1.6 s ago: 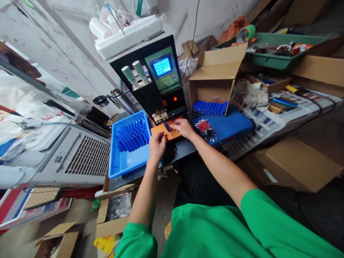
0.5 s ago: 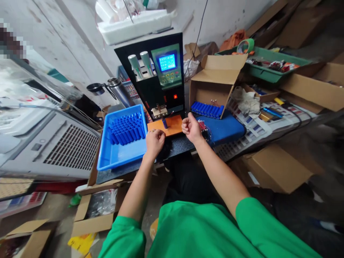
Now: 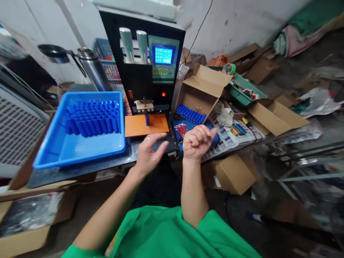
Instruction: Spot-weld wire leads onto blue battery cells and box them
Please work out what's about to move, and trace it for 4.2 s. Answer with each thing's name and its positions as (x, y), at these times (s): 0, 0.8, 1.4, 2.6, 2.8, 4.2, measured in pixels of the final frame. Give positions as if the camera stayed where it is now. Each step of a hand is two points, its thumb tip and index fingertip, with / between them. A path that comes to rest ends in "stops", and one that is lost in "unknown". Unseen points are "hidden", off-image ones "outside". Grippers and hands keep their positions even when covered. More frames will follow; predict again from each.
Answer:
left hand: (166, 142)/(166, 135) (184, 170)/(187, 160) (187, 171)/(188, 166) (160, 149)/(161, 147) (140, 131)/(140, 125) (149, 131)/(149, 126)
right hand: (219, 128)/(209, 137) (220, 141)/(219, 145) (225, 143)/(224, 149) (195, 131)/(184, 141) (184, 134)/(177, 143) (155, 128)/(157, 133)

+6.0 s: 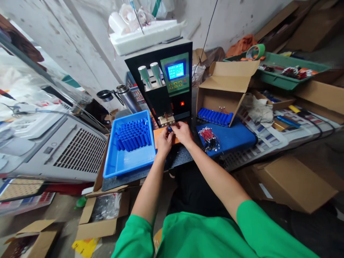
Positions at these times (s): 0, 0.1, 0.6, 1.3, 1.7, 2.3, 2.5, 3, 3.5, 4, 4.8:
blue battery cell: (169, 130) (169, 130) (169, 130) (169, 130) (170, 132) (228, 113) (227, 112) (227, 113) hidden hidden hidden
red and black wire lead: hidden hidden hidden hidden hidden hidden hidden hidden hidden (211, 125) (216, 113)
left hand: (172, 132)/(173, 129) (172, 132)/(173, 129) (172, 132)/(173, 129) (173, 132)/(173, 131) (173, 133)/(172, 131) (176, 132)/(174, 131) (176, 132)/(174, 131) (176, 134)/(175, 132) (176, 134)/(175, 132) (176, 134)/(175, 132) (179, 136)/(177, 133)
right hand: (171, 124)/(173, 128) (171, 125)/(173, 128) (172, 126)/(173, 128) (173, 128)/(173, 130) (172, 130)/(173, 134) (221, 115)/(223, 111) (224, 116)/(222, 115) (223, 117)/(223, 116) (210, 124)/(213, 124) (210, 125)/(212, 124) (215, 106)/(217, 112)

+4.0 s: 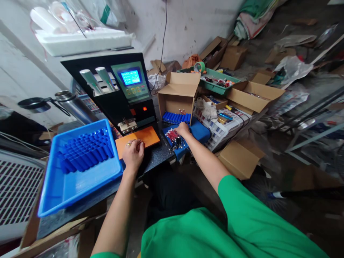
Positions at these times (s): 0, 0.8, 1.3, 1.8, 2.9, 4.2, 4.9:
blue battery cell: hidden hidden hidden hidden (100, 158) (134, 141) (134, 141)
red and black wire lead: (176, 130) (174, 117) (154, 144) (139, 168) (152, 162) (137, 137) (137, 136)
left hand: (142, 142)/(141, 141) (145, 144)/(143, 141) (152, 150)/(152, 150) (141, 167)/(143, 170) (110, 155)/(105, 153) (139, 141)/(139, 138) (139, 141)/(138, 138)
right hand: (176, 129)/(178, 128) (172, 111)/(176, 116) (152, 134)/(156, 138) (139, 166)/(142, 166) (149, 159)/(153, 161) (136, 135)/(137, 138) (135, 134)/(137, 137)

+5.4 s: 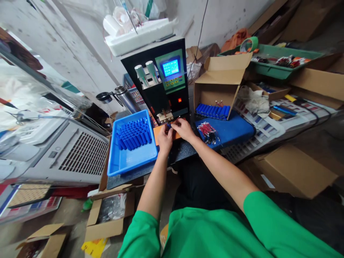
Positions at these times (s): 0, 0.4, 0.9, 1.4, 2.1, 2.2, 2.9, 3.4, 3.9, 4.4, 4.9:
red and black wire lead: (171, 125) (174, 126) (176, 129) (174, 131) (178, 126) (177, 126) (175, 124) (171, 124) (171, 124) (171, 125) (173, 126)
left hand: (172, 127)/(172, 126) (172, 126)/(170, 124) (171, 136)/(171, 137) (173, 130)/(173, 133) (175, 132)/(173, 125) (173, 127)/(172, 126) (173, 127)/(173, 126) (172, 128)/(172, 125) (172, 128)/(172, 127) stops
right hand: (171, 124)/(173, 125) (174, 124)/(178, 129) (174, 123)/(178, 129) (173, 129)/(176, 131) (178, 123)/(180, 126) (177, 123)/(180, 126) (175, 120)/(177, 124) (171, 121)/(172, 124) (171, 122)/(171, 124) (170, 122)/(171, 124) (173, 127)/(173, 127)

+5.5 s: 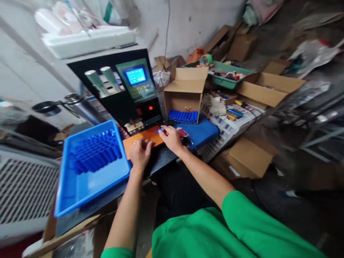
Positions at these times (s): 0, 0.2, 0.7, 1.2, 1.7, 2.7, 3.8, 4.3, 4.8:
blue battery cell: (162, 130) (189, 114) (194, 113) hidden hidden hidden hidden hidden hidden
blue battery cell: hidden hidden hidden hidden hidden hidden hidden (117, 157) (143, 141)
red and black wire lead: hidden hidden hidden (182, 128) (181, 128) (180, 123) (161, 155) (163, 155) (166, 153)
left hand: (152, 141)/(147, 139) (152, 139)/(148, 139) (152, 140)/(148, 139) (152, 140)/(148, 139) (152, 140)/(149, 139) (169, 142)/(166, 139) (124, 157)/(123, 150) (121, 158)/(118, 154) (145, 139)/(142, 135)
right hand: (161, 130)/(159, 128) (184, 117)/(183, 111) (191, 116)/(190, 115) (184, 126)/(183, 126) (184, 127)/(181, 129) (186, 116)/(186, 118) (160, 151)/(163, 153) (163, 152)/(165, 154) (164, 149)/(167, 151)

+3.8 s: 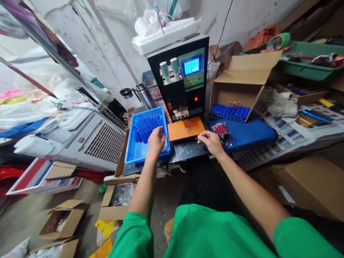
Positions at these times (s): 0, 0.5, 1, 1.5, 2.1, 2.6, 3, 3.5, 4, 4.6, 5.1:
blue battery cell: hidden (160, 132) (183, 124) (184, 121) (183, 122) (182, 123) (183, 124) (183, 122) stops
red and black wire lead: (197, 139) (199, 140) (202, 139) (193, 121) (185, 119) (185, 119) (186, 120) (188, 124) (191, 125) (188, 129) (187, 128)
left hand: (166, 134)/(165, 128) (162, 134)/(161, 130) (185, 122)/(182, 119) (187, 123)/(186, 122) (186, 123)/(186, 121) (186, 123)/(186, 120) (186, 123)/(185, 120) (186, 123)/(185, 122) (183, 126)/(183, 124) (186, 131)/(187, 134) (186, 131)/(186, 128)
right hand: (197, 136)/(199, 138) (199, 137)/(201, 140) (201, 135)/(203, 138) (194, 117)/(195, 120) (185, 118)/(185, 120) (185, 118)/(186, 120) (185, 118)/(185, 120) (188, 123)/(190, 126) (189, 120)/(193, 126) (188, 128)/(189, 128) (189, 126)/(190, 128)

